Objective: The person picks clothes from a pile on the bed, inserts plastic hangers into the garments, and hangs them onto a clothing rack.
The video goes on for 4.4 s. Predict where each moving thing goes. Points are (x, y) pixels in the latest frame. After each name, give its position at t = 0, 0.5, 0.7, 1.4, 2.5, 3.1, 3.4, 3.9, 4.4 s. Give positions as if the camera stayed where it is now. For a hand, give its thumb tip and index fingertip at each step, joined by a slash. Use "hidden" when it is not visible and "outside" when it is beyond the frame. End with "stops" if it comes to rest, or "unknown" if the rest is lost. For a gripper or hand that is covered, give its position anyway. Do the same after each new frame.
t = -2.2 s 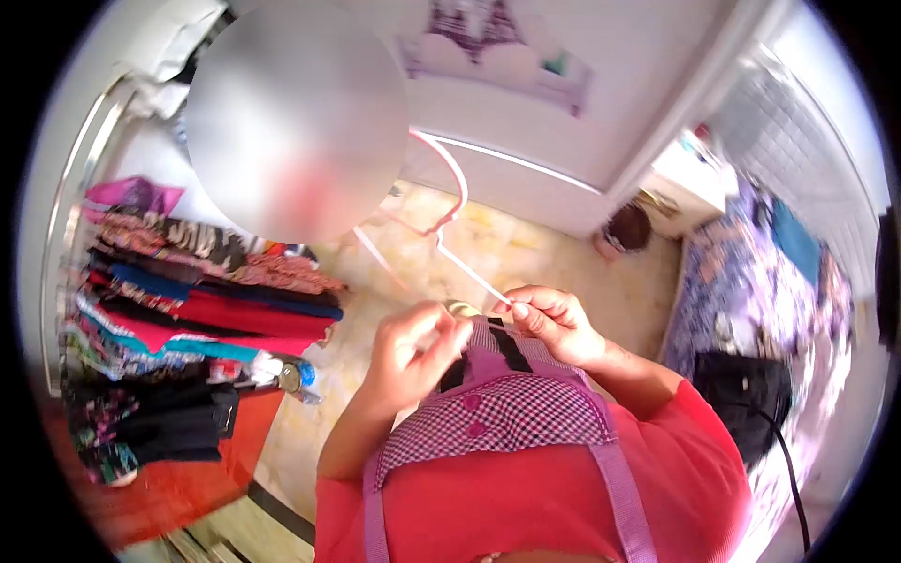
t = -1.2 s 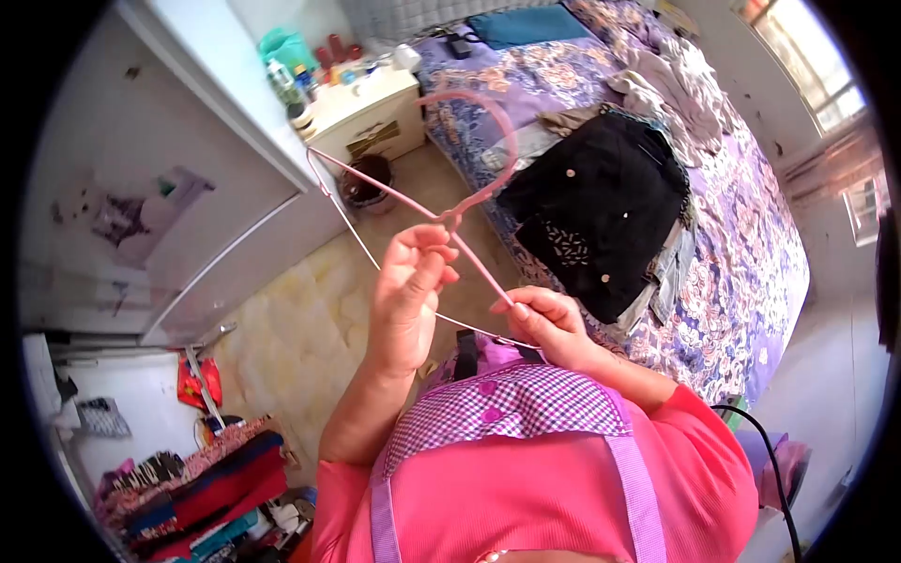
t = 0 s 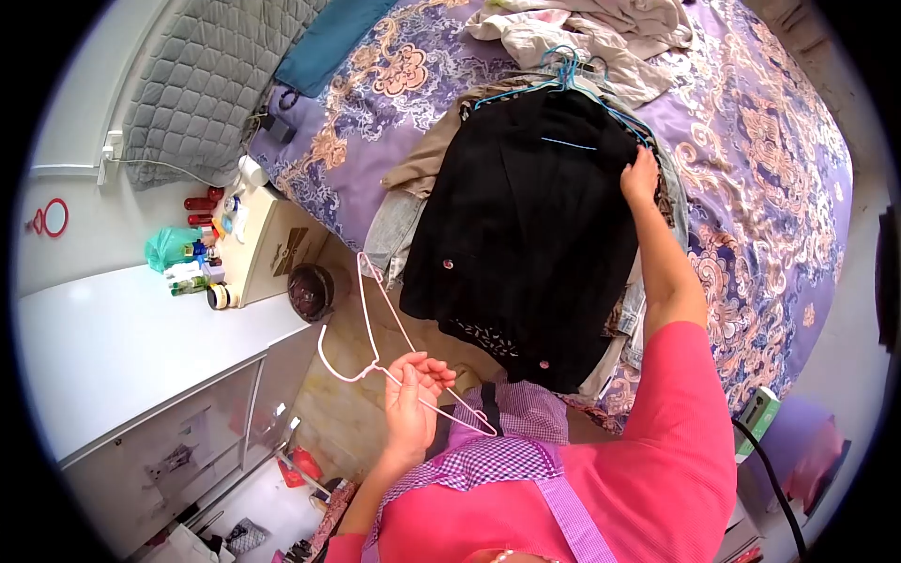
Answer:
pink plastic hanger: (397, 359) (407, 355) (406, 365) (364, 421) (310, 479) (302, 556) outside outside (257, 555)
black jacket on a light blue hanger: (524, 232) (524, 234) (524, 235) (515, 251) (395, 378) (327, 480) (329, 506) (279, 507) (261, 494)
left hand: (406, 368)/(421, 357) (415, 371)/(428, 359) (416, 380)/(430, 368) (379, 428)/(393, 415) (275, 464)/(270, 442) (279, 551)/(271, 545) (292, 561)/(291, 562) outside (250, 546)/(252, 552)
right hand: (630, 163)/(641, 146) (628, 150)/(629, 137) (622, 164)/(623, 148) (588, 226)/(585, 212) (434, 519)/(427, 511) outside outside outside/(273, 559) (246, 539)/(245, 536)

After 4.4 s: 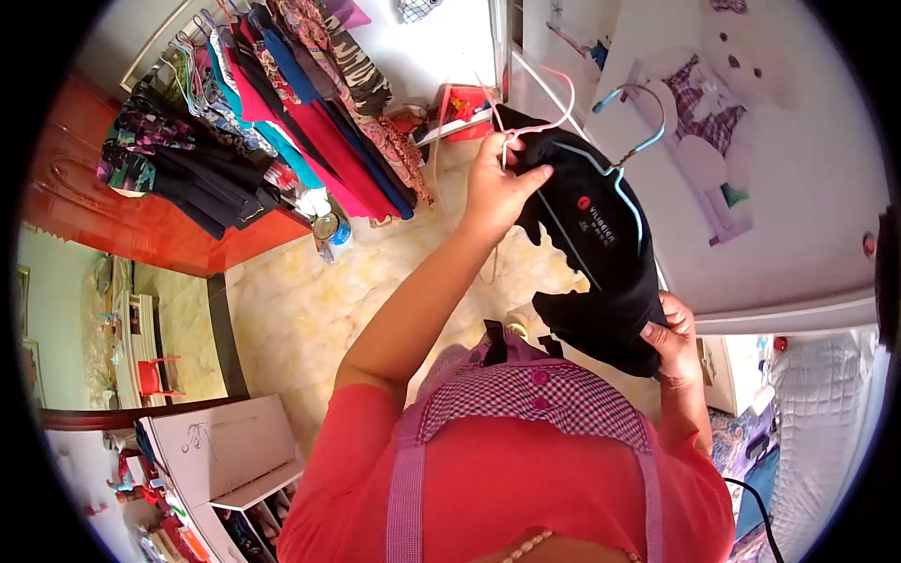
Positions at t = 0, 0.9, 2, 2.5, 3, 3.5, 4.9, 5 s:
pink plastic hanger: (504, 152) (448, 23) outside (408, 14) (398, 15) (374, 3) (371, 12) outside
black jacket on a light blue hanger: (591, 246) (512, 133) (478, 82) (483, 80) (485, 72) (478, 54) (473, 54) (470, 48)
left hand: (546, 170)/(524, 149) (424, 46)/(417, 40) (394, 23)/(386, 18) (407, 33)/(405, 20) (404, 28)/(395, 23) outside (369, 4)/(375, 11) outside/(369, 10)
right hand: (640, 328)/(636, 308) (564, 111)/(565, 105) (506, 35)/(500, 32) (521, 24)/(512, 23) (518, 16)/(511, 11) (496, 16)/(492, 9) (482, 18)/(469, 7) (472, 13)/(459, 3)

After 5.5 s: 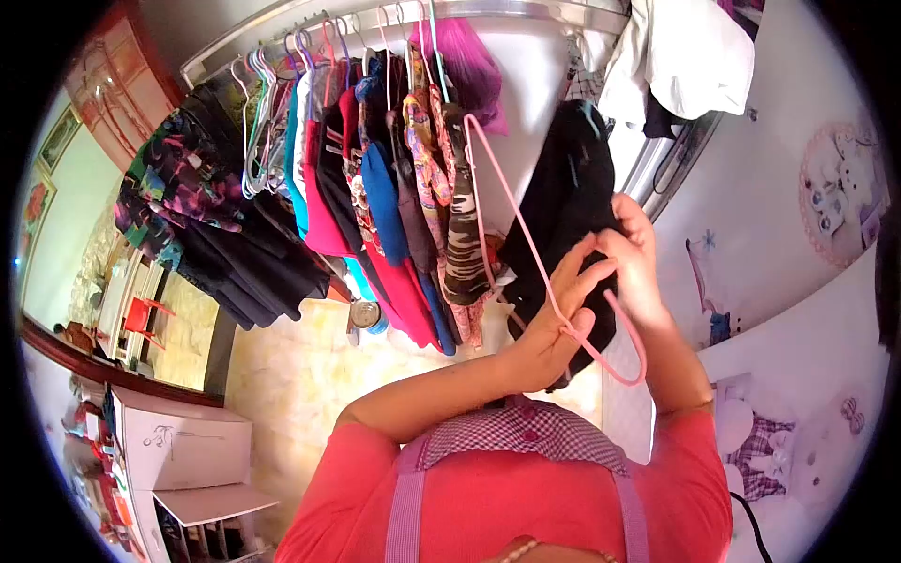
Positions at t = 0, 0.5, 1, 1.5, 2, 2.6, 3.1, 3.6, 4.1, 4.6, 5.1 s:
pink plastic hanger: (528, 267) (492, 148) (480, 185) (418, 335) (414, 387) outside outside hidden hidden hidden hidden
black jacket on a light blue hanger: (563, 218) (479, 147) (470, 146) (458, 150) (463, 160) stops
left hand: (590, 312)/(607, 262) (553, 124)/(521, 86) (554, 185)/(546, 151) (525, 308)/(542, 292) (475, 392)/(486, 365) outside outside unknown
right hand: (601, 241)/(593, 216) (493, 80)/(499, 80) (463, 89)/(469, 89) (432, 103)/(448, 96) (506, 380)/(499, 373) outside outside unknown

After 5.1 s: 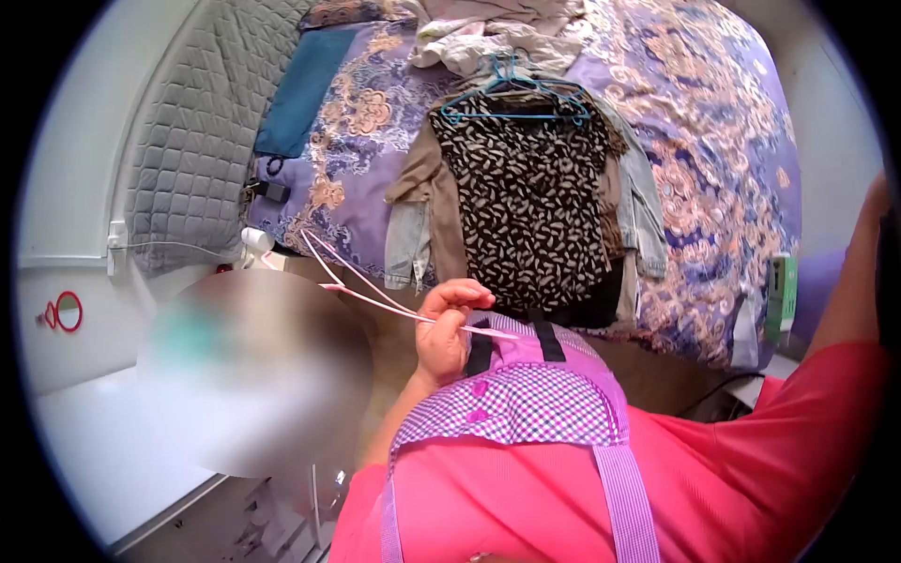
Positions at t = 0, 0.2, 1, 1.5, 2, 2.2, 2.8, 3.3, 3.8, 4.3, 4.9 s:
pink plastic hanger: (380, 298) (408, 282) (444, 223) (437, 194) (465, 218) (456, 221) (393, 386) outside outside outside outside
black leaf-print garment on a purple hanger: (528, 211) (528, 211) (525, 192) (524, 197) (518, 220) (519, 215) (447, 280) (364, 519) outside outside outside
blue plastic hanger: (512, 103) (512, 103) (505, 100) (511, 118) (474, 214) (470, 221) (400, 369) outside outside outside outside
left hand: (466, 317)/(475, 301) (483, 291)/(495, 274) (493, 229)/(501, 221) (501, 199)/(509, 193) (495, 201)/(494, 195) (491, 207)/(491, 200) (387, 364)/(412, 358) outside outside outside outside

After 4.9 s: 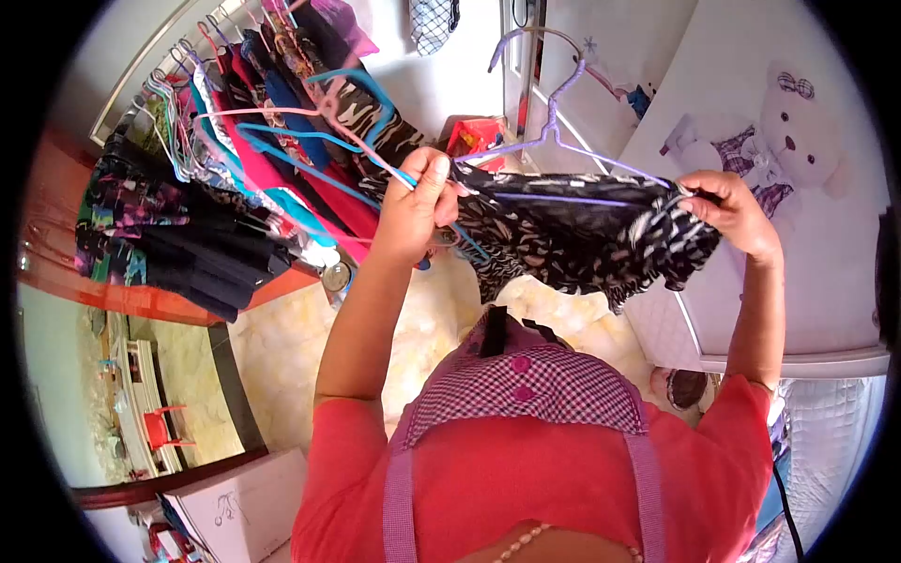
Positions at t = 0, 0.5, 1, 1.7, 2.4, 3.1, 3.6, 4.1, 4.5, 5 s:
pink plastic hanger: (338, 148) (278, 158) (292, 205) (312, 219) (332, 220) (352, 265) (487, 292) (600, 483) (630, 540) (621, 516)
black leaf-print garment on a purple hanger: (577, 232) (525, 158) (401, 44) (377, 53) (383, 61) stops
blue plastic hanger: (363, 169) (301, 166) (321, 185) (340, 201) (361, 210) (357, 253) (510, 290) (616, 485) (639, 547) (626, 521)
left hand: (440, 155)/(450, 171) (354, 130)/(369, 104) (378, 141)/(388, 128) (412, 162)/(421, 156) (439, 177)/(448, 168) (416, 226)/(404, 199) (550, 328)/(560, 319) (612, 526)/(615, 525) outside outside
right hand: (685, 206)/(680, 193) (660, 132)/(652, 129) (415, 1)/(415, 7) (350, 7)/(358, 10) (355, 12)/(361, 12) (424, 237)/(422, 238) (523, 355)/(518, 365) (590, 535)/(581, 532) outside outside

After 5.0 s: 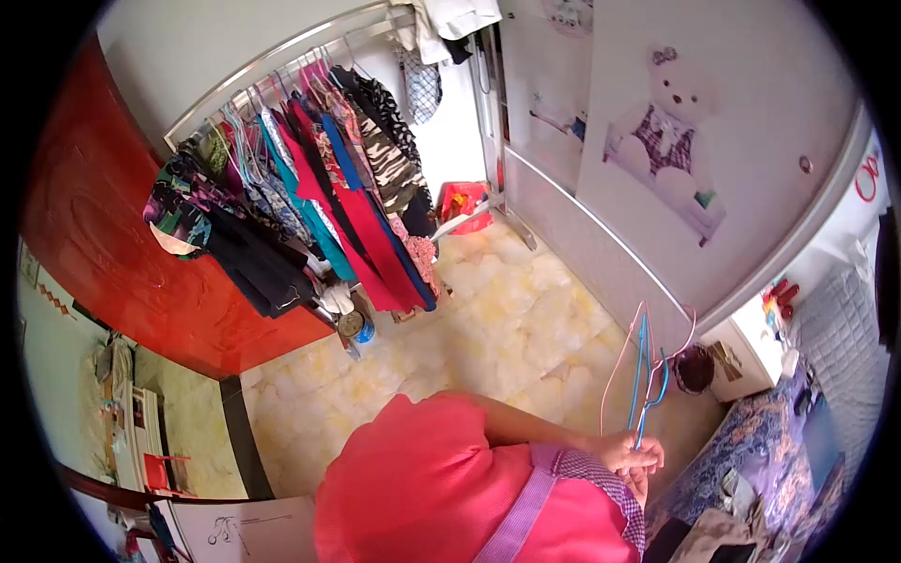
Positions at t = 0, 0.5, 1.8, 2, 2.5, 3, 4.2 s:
pink plastic hanger: (636, 383) (426, 222) (336, 142) (335, 145) (336, 150) (364, 121) (350, 143)
black jacket on a light blue hanger: (369, 110) (369, 110) (359, 112) (367, 106) (427, 105) (497, 108) (459, 76)
black leaf-print garment on a purple hanger: (397, 127) (397, 127) (397, 127) (397, 127) (397, 127) (393, 100) (391, 89)
blue plastic hanger: (645, 387) (434, 222) (353, 134) (350, 139) (349, 145) (384, 121) (366, 136)
left hand: (652, 461)/(654, 467) (473, 229)/(485, 233) (379, 112)/(362, 101) (377, 119)/(356, 106) (370, 132)/(355, 115) (420, 116)/(422, 90) (392, 129)/(378, 106)
right hand: (626, 466)/(620, 455) (473, 266)/(466, 272) (347, 90)/(348, 86) (354, 73)/(354, 68) (452, 72)/(432, 67) (517, 65)/(502, 63) (470, 36)/(462, 31)

